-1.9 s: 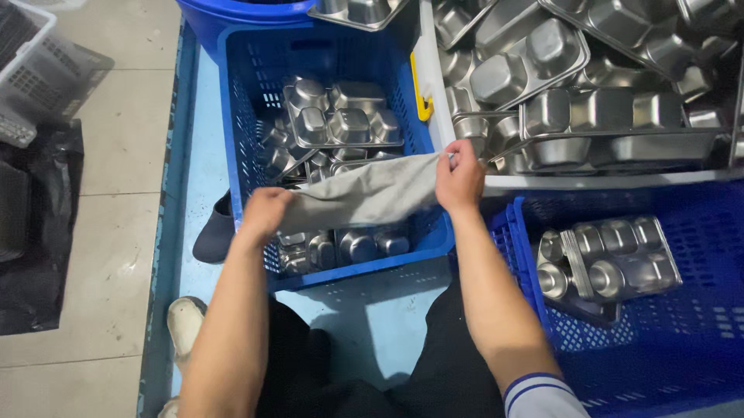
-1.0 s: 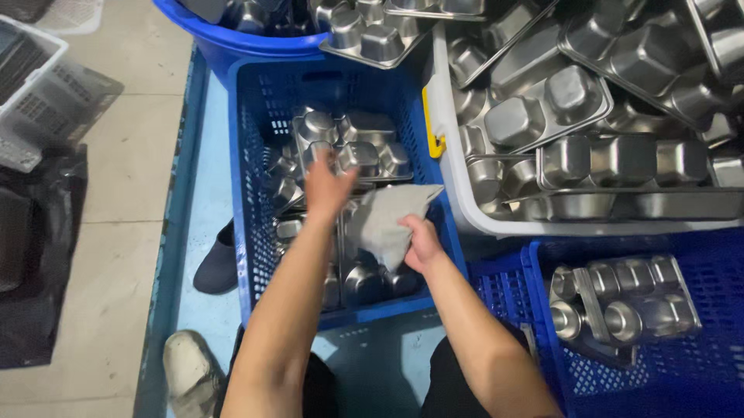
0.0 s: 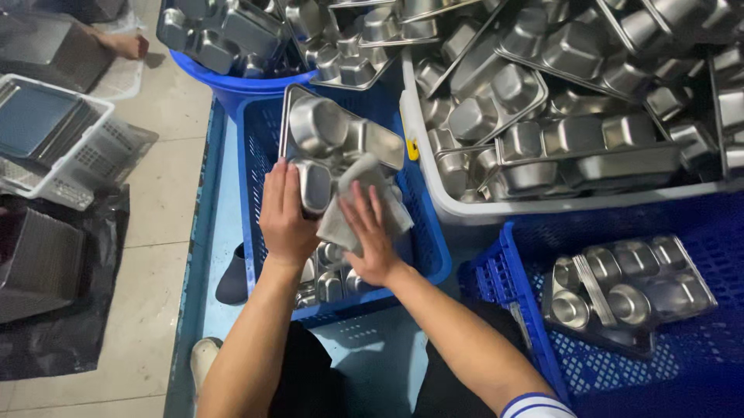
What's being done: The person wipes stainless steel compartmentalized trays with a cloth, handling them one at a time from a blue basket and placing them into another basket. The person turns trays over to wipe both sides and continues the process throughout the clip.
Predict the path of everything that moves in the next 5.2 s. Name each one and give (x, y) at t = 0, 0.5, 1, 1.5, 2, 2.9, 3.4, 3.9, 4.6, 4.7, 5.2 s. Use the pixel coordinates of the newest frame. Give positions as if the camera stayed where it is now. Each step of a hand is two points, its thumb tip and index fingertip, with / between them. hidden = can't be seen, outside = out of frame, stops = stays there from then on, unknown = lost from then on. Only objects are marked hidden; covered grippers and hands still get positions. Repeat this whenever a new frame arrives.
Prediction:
grey cloth: (363, 207) (402, 239) (431, 210) (396, 249) (361, 260) (330, 295) (412, 188) (434, 216) (349, 234) (359, 240) (379, 227)
steel compartment tray: (339, 151) (325, 170) (348, 235) (352, 236) (315, 232) (250, 215) (373, 256) (330, 232) (355, 256) (360, 258) (322, 224)
left hand: (325, 196)/(290, 165) (306, 218)/(257, 184) (286, 266)/(310, 218) (356, 263)/(361, 225) (310, 266)/(318, 229) (223, 241)/(235, 208) (312, 322)/(335, 318) (239, 226)/(266, 209) (303, 243)/(318, 216) (311, 247)/(323, 218) (269, 241)/(286, 211)
right hand: (348, 248)/(351, 202) (431, 204)/(410, 204) (438, 189)/(422, 200) (429, 235)/(397, 220) (372, 266)/(351, 255) (348, 282)/(334, 262) (451, 193)/(415, 189) (421, 228)/(431, 209) (337, 283)/(357, 231) (346, 280)/(361, 230) (363, 260)/(375, 224)

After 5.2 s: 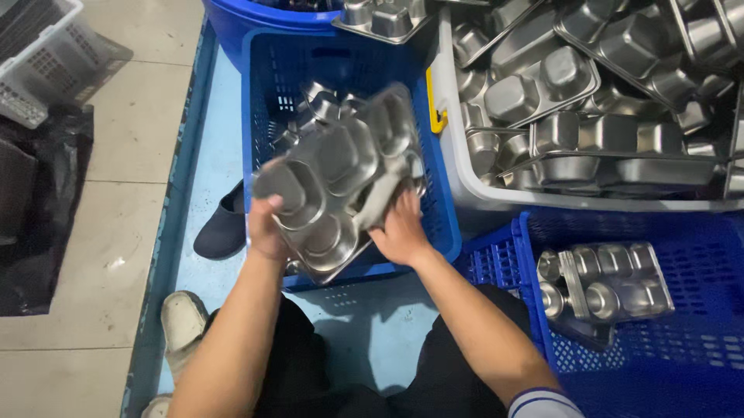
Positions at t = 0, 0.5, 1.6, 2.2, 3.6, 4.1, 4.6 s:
grey cloth: (384, 193) (342, 228) (372, 224) (482, 255) (470, 235) (377, 215) (380, 191)
steel compartment tray: (337, 183) (319, 181) (398, 220) (406, 135) (616, 277) stops
left hand: (275, 196)/(292, 165) (293, 200)/(281, 172) (330, 223)/(347, 182) (292, 202)/(317, 159) (447, 231)/(453, 215) (387, 206)/(386, 199) (334, 183)/(333, 178)
right hand: (364, 226)/(379, 189) (339, 279)/(332, 267) (330, 290)/(337, 232) (512, 239)/(507, 220) (489, 225)/(478, 197) (407, 203)/(403, 198) (424, 191)/(421, 181)

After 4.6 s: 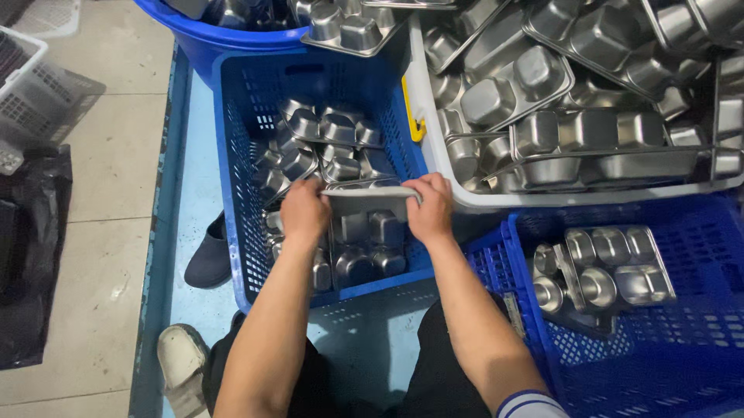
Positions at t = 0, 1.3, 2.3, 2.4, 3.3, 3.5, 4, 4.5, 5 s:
grey cloth: (370, 200) (408, 224) (408, 195) (415, 193) (417, 249) (465, 239) (385, 265) (374, 261) (393, 203)
steel compartment tray: (367, 232) (367, 225) (384, 209) (390, 208) (369, 178) (379, 182) (408, 194) (329, 170) (339, 160)
left hand: (323, 195)/(321, 189) (333, 197)/(338, 208) (375, 187)/(384, 194) (354, 174)/(360, 178) (364, 201)/(374, 175) (363, 210)/(379, 180) (369, 217)/(398, 212) (294, 195)/(331, 171) (297, 228)/(330, 205)
right hand: (413, 197)/(409, 187) (414, 218)/(402, 215) (373, 212)/(380, 188) (381, 208)/(390, 181) (450, 233)/(425, 232) (518, 207)/(483, 196) (392, 284)/(413, 227) (393, 268)/(388, 246) (376, 228)/(392, 195)

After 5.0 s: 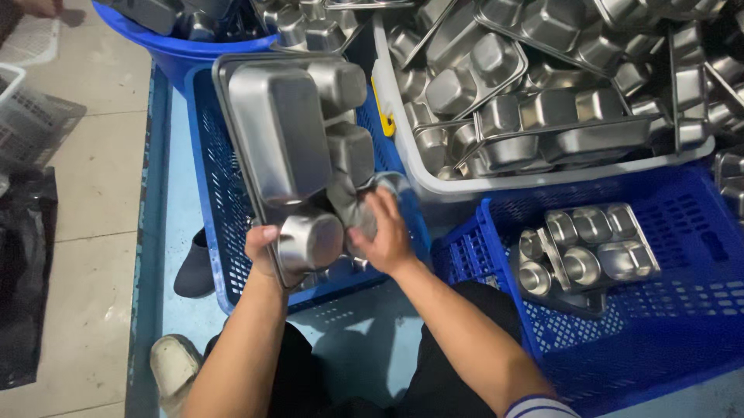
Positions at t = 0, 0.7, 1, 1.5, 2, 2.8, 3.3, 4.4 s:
grey cloth: (366, 203) (373, 209) (353, 217) (346, 235) (352, 235) (406, 187) (357, 220) (400, 156)
steel compartment tray: (299, 163) (330, 182) (304, 178) (287, 175) (316, 180) (359, 203) (339, 191) (372, 191)
left hand: (272, 233)/(305, 209) (305, 245)/(316, 208) (284, 226)/(316, 201) (274, 230)/(299, 198) (296, 235)/(314, 204) (321, 268)/(350, 242) (331, 242)/(344, 212) (345, 268)/(372, 224)
right hand: (352, 229)/(365, 196) (390, 220)/(378, 200) (340, 243)/(343, 232) (342, 261)/(336, 236) (342, 256)/(342, 234) (401, 195)/(400, 175) (352, 235)/(352, 213) (400, 174)/(392, 153)

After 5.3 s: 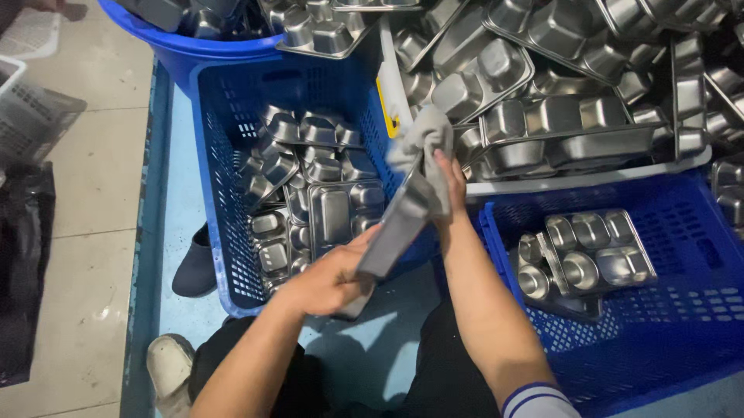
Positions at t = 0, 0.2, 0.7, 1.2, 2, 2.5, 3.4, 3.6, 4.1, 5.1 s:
grey cloth: (425, 151) (444, 160) (427, 159) (384, 190) (383, 185) (393, 197) (370, 204) (432, 170) (370, 201) (394, 180)
steel compartment tray: (393, 232) (373, 231) (368, 202) (354, 177) (311, 173) (334, 175) (311, 181) (310, 172) (289, 165) (286, 163)
left hand: (360, 292)/(372, 280) (341, 276)/(357, 263) (322, 206)/(324, 223) (317, 205)/(317, 219) (235, 193)/(272, 187) (273, 194)/(295, 210) (236, 196)/(271, 184) (222, 198)/(261, 177) (195, 203)/(227, 177) (162, 199)/(201, 164)
right hand: (442, 150)/(432, 143) (443, 139)/(434, 144) (440, 165)/(424, 151) (393, 188)/(378, 172) (406, 182)/(398, 164) (374, 194)/(374, 186) (379, 203)/(379, 182) (421, 180)/(425, 164) (390, 205)/(383, 190) (408, 178)/(389, 167)

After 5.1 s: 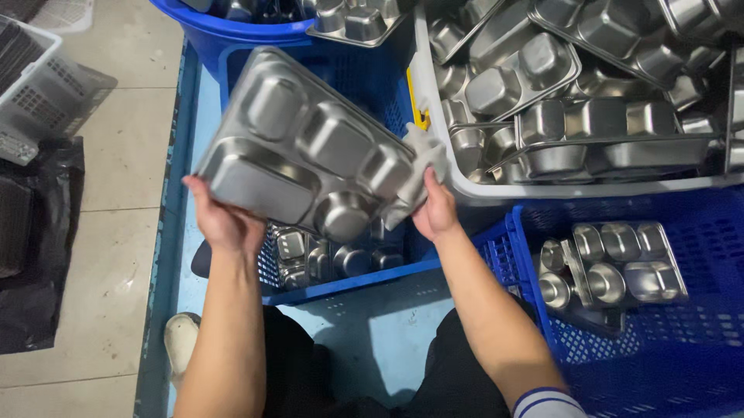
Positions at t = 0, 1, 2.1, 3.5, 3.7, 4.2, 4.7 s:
grey cloth: (416, 172) (396, 190) (407, 187) (406, 209) (397, 198) (363, 236) (360, 187)
steel compartment tray: (308, 149) (357, 166) (346, 169) (349, 226) (344, 220) (351, 228) (368, 224)
left hand: (184, 178)/(223, 145) (372, 232)/(330, 156) (288, 195)/(292, 173) (292, 239)/(300, 185) (281, 219)/(289, 189) (319, 249)/(323, 187) (312, 221)/(316, 182)
right hand: (431, 171)/(412, 159) (410, 179)/(405, 164) (415, 180)/(416, 161) (391, 201)/(398, 182) (401, 188)/(424, 158) (362, 240)/(360, 212) (347, 233)/(361, 192)

